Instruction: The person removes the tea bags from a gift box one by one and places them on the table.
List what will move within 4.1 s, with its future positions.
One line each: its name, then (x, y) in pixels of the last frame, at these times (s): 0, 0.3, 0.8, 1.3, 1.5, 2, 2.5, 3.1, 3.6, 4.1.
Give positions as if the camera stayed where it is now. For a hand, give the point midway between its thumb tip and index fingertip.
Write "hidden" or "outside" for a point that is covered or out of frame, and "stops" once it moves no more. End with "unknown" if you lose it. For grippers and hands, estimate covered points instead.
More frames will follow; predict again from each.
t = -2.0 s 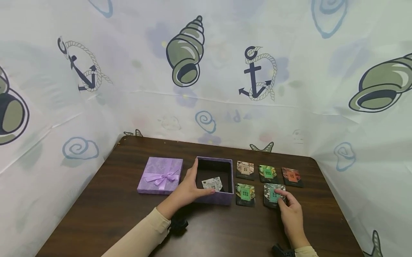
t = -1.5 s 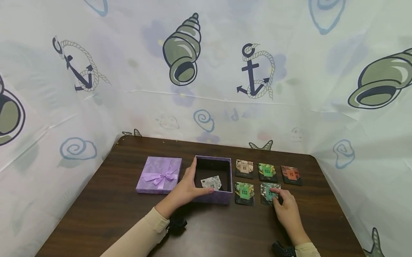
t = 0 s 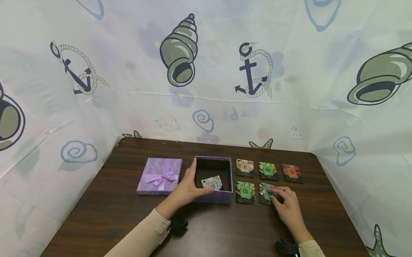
right hand: (263, 193) (263, 192) (266, 196) (239, 205) (233, 201) (231, 175) (216, 162) (204, 166) (202, 170) (204, 176)

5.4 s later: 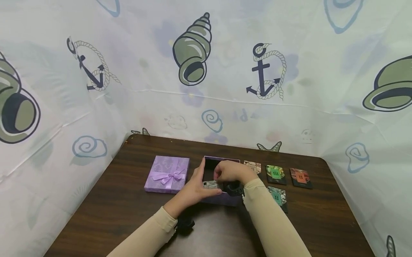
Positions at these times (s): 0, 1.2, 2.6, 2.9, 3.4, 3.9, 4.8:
white tea bag packet: (212, 186) (218, 173) (228, 174) (237, 178) (261, 195) (297, 195) (305, 202)
right hand: (212, 180) (212, 163) (227, 171) (235, 176) (261, 189) (295, 191) (301, 201)

